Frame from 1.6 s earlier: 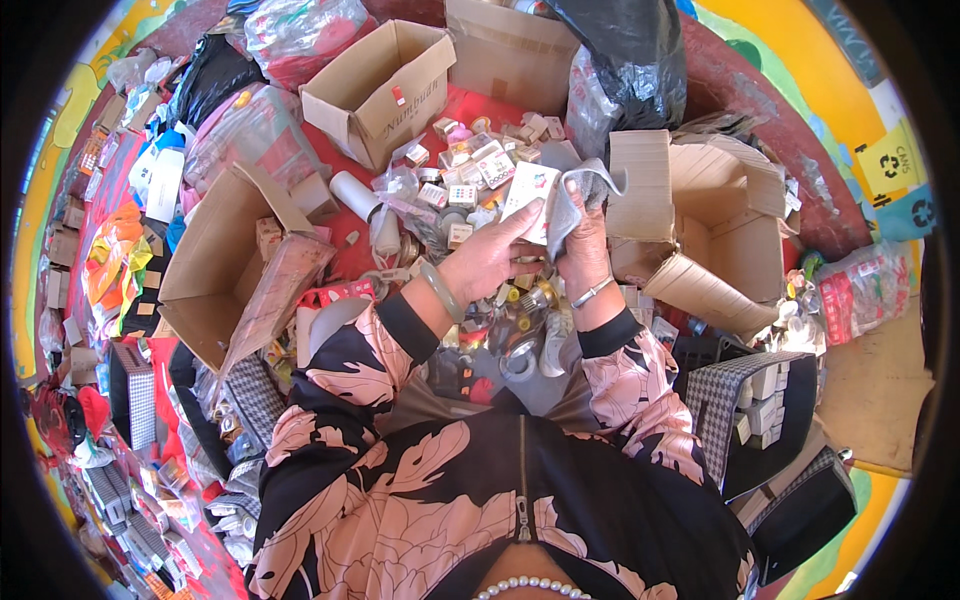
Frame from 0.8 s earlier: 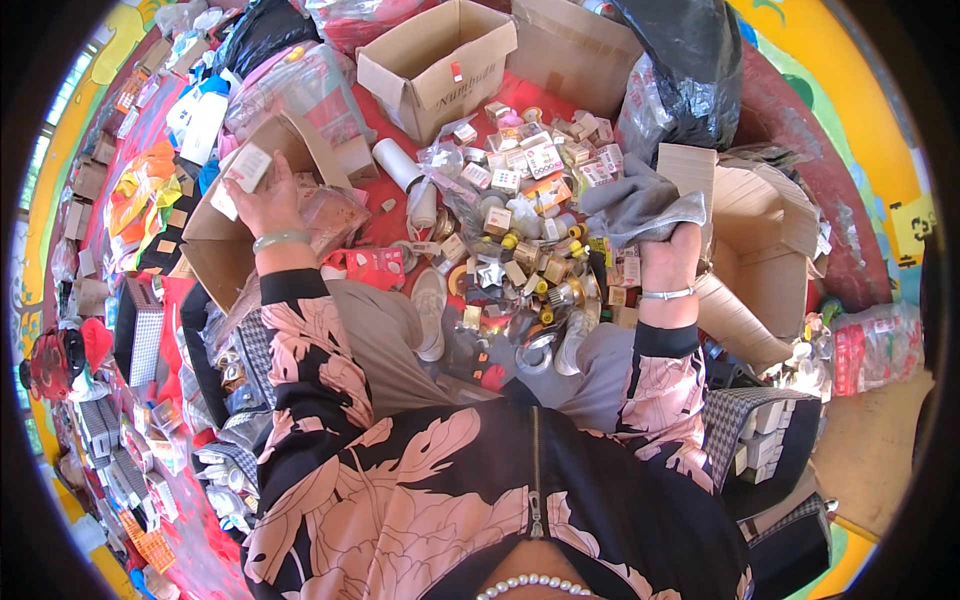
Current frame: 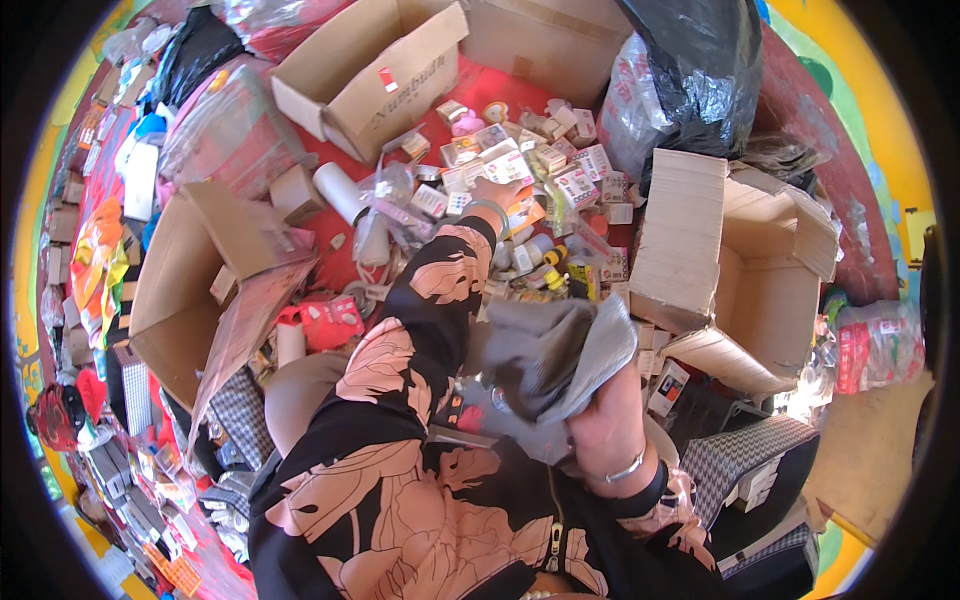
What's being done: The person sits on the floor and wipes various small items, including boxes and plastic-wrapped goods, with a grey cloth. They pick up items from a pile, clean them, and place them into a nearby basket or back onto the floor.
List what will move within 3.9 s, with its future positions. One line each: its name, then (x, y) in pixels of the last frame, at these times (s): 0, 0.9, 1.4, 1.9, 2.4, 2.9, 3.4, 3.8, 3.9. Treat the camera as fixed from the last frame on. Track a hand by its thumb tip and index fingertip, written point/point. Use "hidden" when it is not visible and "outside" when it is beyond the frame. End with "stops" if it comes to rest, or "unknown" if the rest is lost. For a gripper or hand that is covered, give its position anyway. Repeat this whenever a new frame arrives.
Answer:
grey cloth: (555, 354) (656, 325) (591, 340) (643, 277) (586, 318) (611, 328) (612, 357) (596, 357) (597, 357)
white box with pink label and colourful pictures: (506, 171) (527, 188) (515, 365) (531, 343) (518, 294) (533, 308) (513, 331) (506, 319) (508, 319)
left hand: (515, 181)/(489, 183) (510, 202)/(552, 164) (510, 419)/(563, 354) (481, 316)/(552, 315) (534, 355)/(506, 243) (531, 343)/(505, 234) (511, 357)/(460, 294) (500, 341)/(479, 299) (504, 340)/(484, 298)
right hand: (614, 318)/(558, 304) (719, 327)/(688, 282) (532, 408)/(584, 278) (701, 260)/(657, 230) (554, 337)/(566, 273) (644, 308)/(619, 256) (584, 383)/(611, 313) (563, 350)/(588, 307) (566, 345)/(586, 307)

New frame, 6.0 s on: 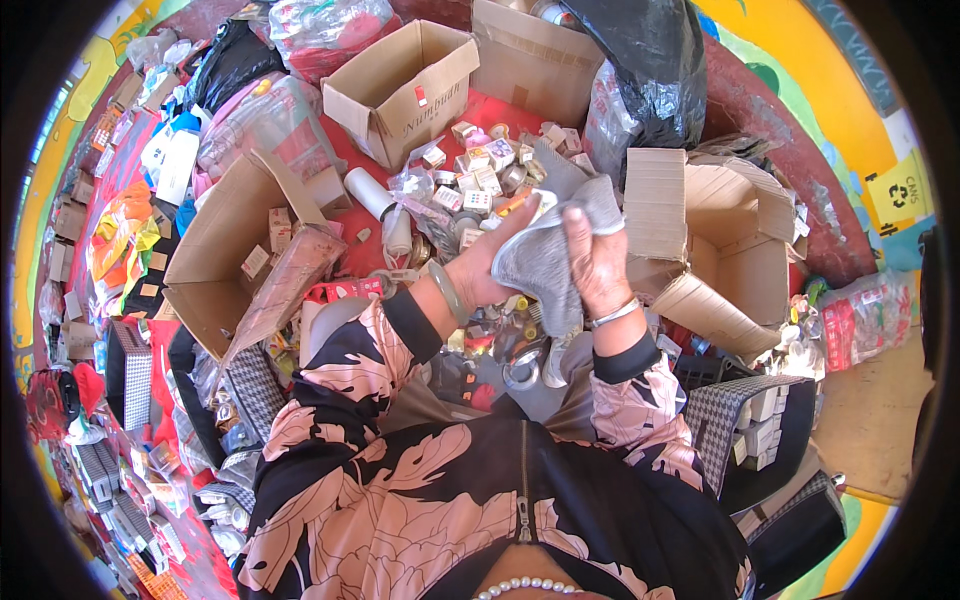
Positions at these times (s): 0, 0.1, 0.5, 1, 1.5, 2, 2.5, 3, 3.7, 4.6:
grey cloth: (552, 252) (573, 246) (643, 213) (576, 256) (611, 192) (553, 176) (530, 182) (521, 201) (580, 171) (614, 204)
white box with pink label and colourful pictures: (537, 210) (531, 248) (546, 202) (549, 250) (524, 212) (547, 225) (524, 227) (529, 250) (527, 192) (517, 183)
left hand: (538, 230)/(568, 210) (553, 244)/(579, 226) (547, 251)/(533, 159) (556, 290)/(552, 207) (516, 192)/(537, 181) (531, 206)/(535, 207) (510, 193)/(529, 191) (526, 211)/(540, 208) (502, 178)/(521, 178) (491, 177)/(513, 166)
right hand: (571, 208)/(568, 200) (603, 191)/(593, 191) (718, 199)/(657, 161) (574, 201)/(565, 201) (657, 186)/(621, 168) (578, 189)/(579, 181) (550, 205)/(554, 171) (544, 212)/(544, 177) (637, 193)/(593, 168) (659, 189)/(650, 168)

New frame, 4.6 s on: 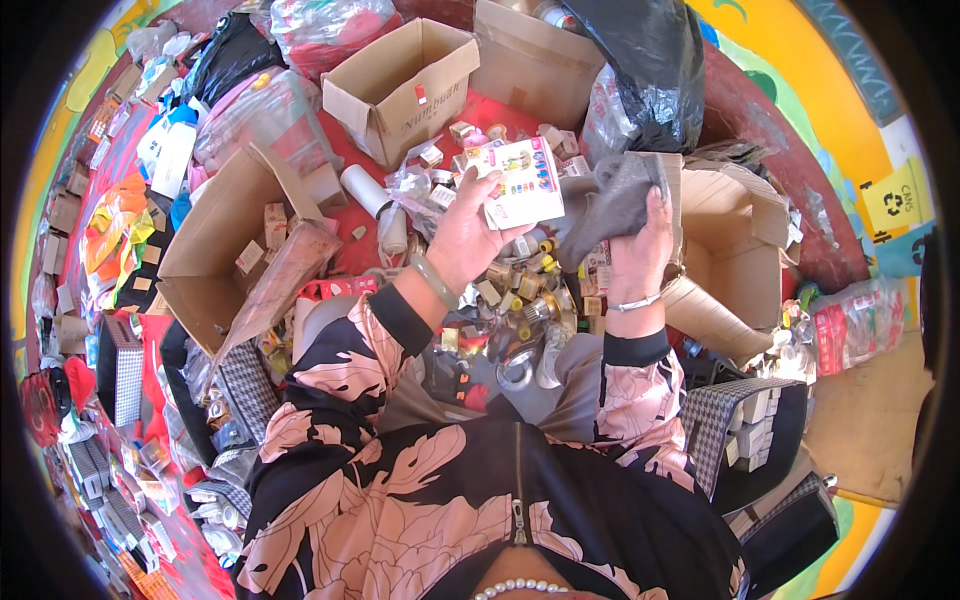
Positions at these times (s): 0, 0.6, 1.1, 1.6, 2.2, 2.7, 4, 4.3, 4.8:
grey cloth: (612, 206) (500, 201) (602, 260) (612, 246) (631, 242) (611, 262) (585, 215) (606, 216) (588, 209)
white box with pink label and colourful pictures: (518, 183) (493, 220) (260, 149) hidden hidden hidden hidden hidden hidden
small white box with coloured squares: (473, 200) (473, 200) (473, 200) (473, 200) (473, 200) (476, 199) (563, 226) (569, 195) (575, 204)
left hand: (492, 176)/(513, 166) (484, 187)/(502, 179) (257, 147)/(241, 137) (249, 192)/(223, 182) (481, 191)/(459, 190) (489, 207)/(461, 195) (549, 262)/(554, 191) (537, 243)/(527, 159) (550, 245)/(543, 167)
right hand: (657, 192)/(648, 171) (533, 224)/(521, 205) (654, 214)/(635, 213) (677, 211)/(656, 198) (689, 213)/(667, 192) (664, 217)/(629, 211) (588, 191)/(599, 181) (639, 189)/(612, 174) (605, 190)/(591, 173)

